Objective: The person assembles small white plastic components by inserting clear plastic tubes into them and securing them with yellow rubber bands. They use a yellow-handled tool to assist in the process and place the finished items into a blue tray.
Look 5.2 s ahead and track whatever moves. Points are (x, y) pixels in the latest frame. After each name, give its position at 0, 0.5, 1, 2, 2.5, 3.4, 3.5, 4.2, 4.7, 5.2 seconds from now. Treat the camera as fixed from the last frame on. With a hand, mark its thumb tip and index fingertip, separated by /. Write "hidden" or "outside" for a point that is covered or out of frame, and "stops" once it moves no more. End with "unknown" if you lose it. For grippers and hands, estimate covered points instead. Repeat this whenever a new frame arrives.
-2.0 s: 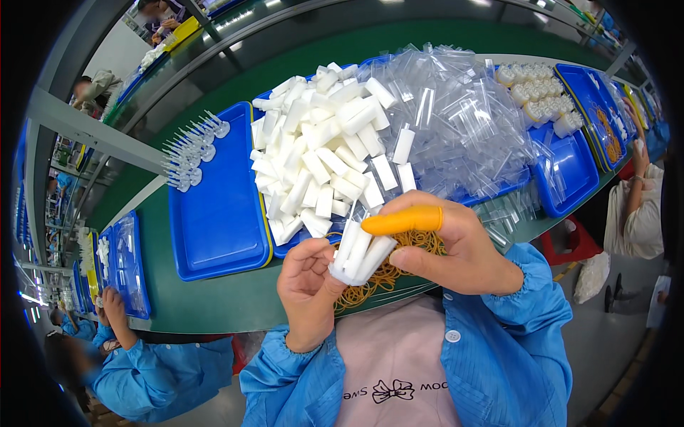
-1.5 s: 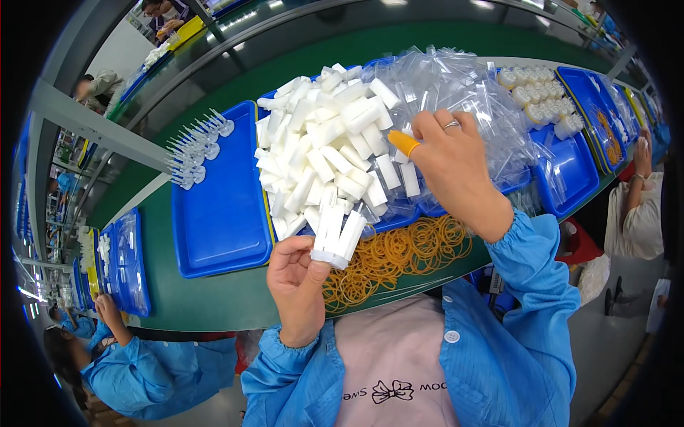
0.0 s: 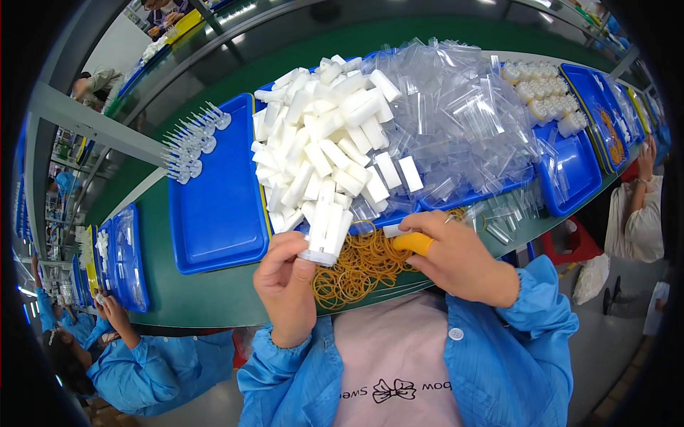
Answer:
pronged plastic holder with white sponges: (326, 235) (321, 233) (393, 284) (389, 285) (395, 274) (390, 273) (391, 272) (309, 256) (312, 257) (318, 256)
white sponge piece: (394, 230) (407, 233) (435, 221) (406, 277) (407, 260) (400, 261) (408, 253) outside outside outside
left hand: (311, 261)/(304, 243) (308, 259)/(301, 241) (370, 304)/(378, 294) (374, 307)/(375, 300) (382, 299)/(371, 276) (374, 291)/(371, 273) (374, 292)/(371, 274) (300, 278)/(287, 270) (302, 280)/(288, 272) (306, 278)/(294, 270)
right hand: (413, 260)/(404, 246) (420, 233)/(416, 221) (454, 207)/(444, 183) (419, 269)/(417, 246) (415, 263)/(410, 240) (421, 250)/(417, 237) (426, 236)/(419, 217) outside (403, 193)/(418, 176) (417, 177)/(414, 163)

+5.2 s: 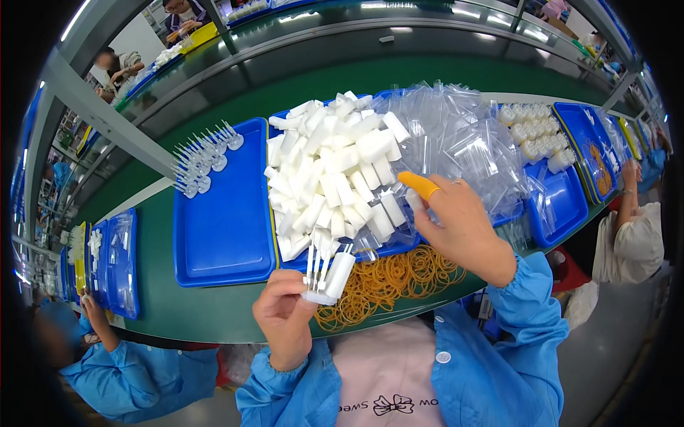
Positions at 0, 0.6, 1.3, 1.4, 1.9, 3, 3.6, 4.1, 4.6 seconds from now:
pronged plastic holder with white sponges: (328, 278) (357, 283) (397, 296) (401, 297) (392, 289) (371, 287) (390, 288) (388, 289) (394, 296)
white sponge piece: (415, 200) (427, 238) (425, 255) (426, 260) (399, 284) hidden hidden hidden hidden
white sponge piece: (393, 209) (393, 209) (393, 209) (393, 209) (393, 209) (393, 218) (403, 225) (400, 250) (390, 294)
left hand: (316, 298)/(306, 289) (345, 304)/(334, 298) (377, 317)/(384, 312) (379, 320)/(389, 312) (375, 311)/(381, 305) (360, 310)/(363, 298) (374, 311)/(380, 306) (372, 315)/(382, 308) (378, 321)/(377, 312)
right hand: (420, 212)/(418, 199) (439, 250)/(427, 223) (435, 245)/(420, 242) (435, 247)/(423, 247) (413, 275)/(404, 269) (391, 231)/(385, 205) (411, 216)/(390, 201) (416, 229)/(391, 216) (404, 285)/(395, 272)

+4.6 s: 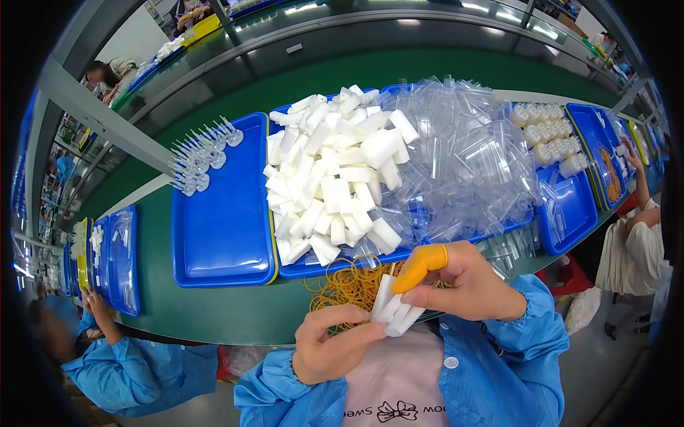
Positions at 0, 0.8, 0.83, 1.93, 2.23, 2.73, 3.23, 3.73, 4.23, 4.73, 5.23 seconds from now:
pronged plastic holder with white sponges: (397, 309) (348, 271) (349, 271) (373, 267) (374, 260) (379, 254) (380, 250) (388, 252) (381, 246) (351, 263) (309, 264)
white sponge piece: (386, 233) (380, 231) (380, 231) (398, 264) (390, 266) (397, 248) (396, 253) (396, 257) (384, 248) hidden hidden
left hand: (379, 332)/(378, 325) (322, 287)/(330, 244) (321, 287)/(329, 244) (337, 279)/(358, 247) (339, 270)/(363, 241) (344, 263)/(370, 235) (342, 258)/(376, 232) (356, 260)/(384, 238) (344, 255)/(378, 229) (345, 260)/(372, 223) (257, 239)/(319, 221)
right hand: (408, 299)/(399, 285) (386, 235)/(378, 213) (387, 235)/(378, 213) (408, 248)/(409, 235) (411, 257)/(418, 239) (414, 232)/(416, 220) unknown

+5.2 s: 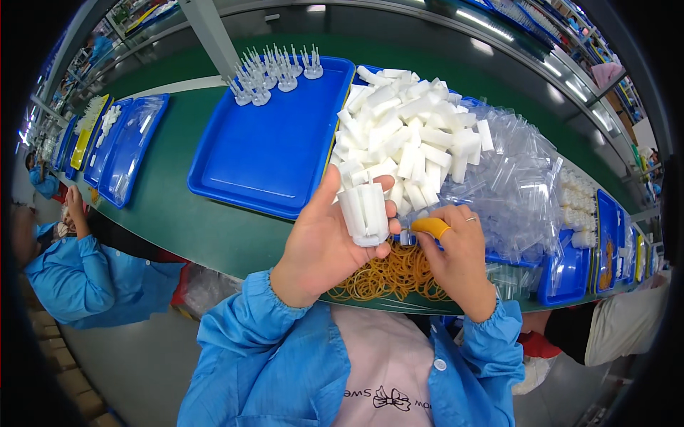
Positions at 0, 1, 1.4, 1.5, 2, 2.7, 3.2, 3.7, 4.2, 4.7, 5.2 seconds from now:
pronged plastic holder with white sponges: (364, 215) (403, 241) (418, 253) (422, 249) (390, 241) (424, 279) (437, 293) (434, 295) (433, 303) (435, 303) (449, 298)
clear plastic tube: (407, 234) (412, 216) hidden hidden hidden hidden hidden hidden hidden hidden hidden
clear plastic tube: hidden hidden hidden hidden (490, 275) (505, 285) (484, 304) (476, 313) (477, 317) (471, 320) (484, 313)
left hand: (323, 169)/(390, 179) (391, 208)/(428, 207) (404, 218)/(442, 232) (419, 242)/(436, 234) (369, 232)/(392, 218) (412, 291)/(419, 252) (426, 311)/(440, 277) (429, 320)/(440, 286) (426, 328)/(441, 300) (427, 330)/(444, 301) (432, 325)/(436, 262)
right hand: (423, 233)/(421, 227) (415, 278)/(423, 217) (421, 279)/(428, 230) (419, 281)/(433, 232) (494, 286)/(499, 274) (503, 297)/(511, 286) (491, 315)/(508, 293) (477, 329)/(505, 303) (476, 333)/(505, 307) (459, 343)/(496, 320) (485, 325)/(503, 304)

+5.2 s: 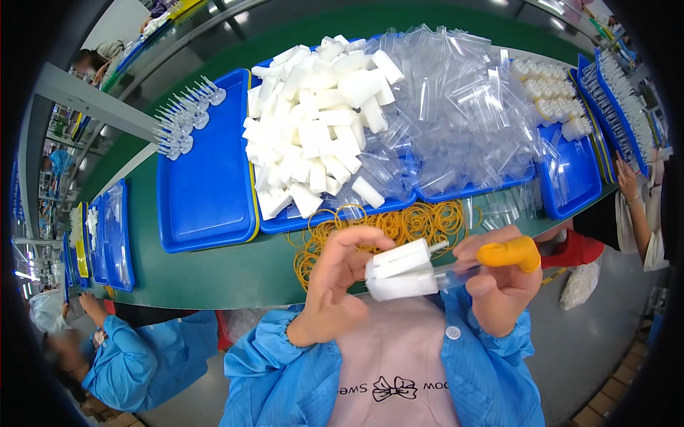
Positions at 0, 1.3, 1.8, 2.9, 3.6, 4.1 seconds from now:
pronged plastic holder with white sponges: (401, 271) (364, 232) (364, 234) (403, 259) (413, 264) (414, 269)
clear plastic tube: hidden (471, 213) (464, 215) (471, 246) (465, 256) (461, 259)
left hand: (386, 309)/(378, 232) (335, 256)/(338, 210) (333, 254)/(338, 211) (379, 295)/(385, 250) (392, 296)/(409, 257) (387, 299)/(412, 274)
right hand: (459, 289)/(479, 255) (485, 227)/(498, 215) (470, 231)/(479, 216) (489, 241)/(503, 205) (473, 260)/(492, 234) (469, 262)/(486, 238)

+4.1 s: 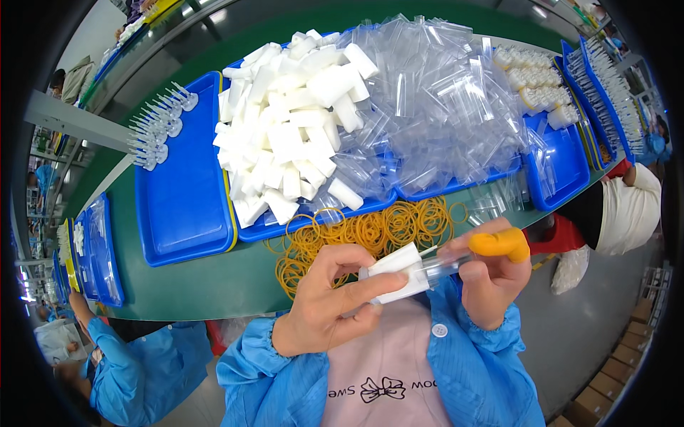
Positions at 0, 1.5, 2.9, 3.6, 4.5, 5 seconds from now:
clear plastic tube: (444, 265) (421, 285) hidden hidden hidden hidden
clear plastic tube: hidden hidden (466, 247) (454, 267) (443, 273) (418, 289)
left hand: (370, 306)/(394, 280) (378, 304)/(373, 254) (384, 310)/(374, 261) (393, 315)/(401, 278) (371, 302)/(368, 258) (380, 309)/(372, 261)
right hand: (453, 266)/(470, 240) (426, 286)/(439, 268) (477, 247)/(489, 216) (455, 284)/(476, 240) (451, 277)/(465, 258) (430, 293)/(444, 266)

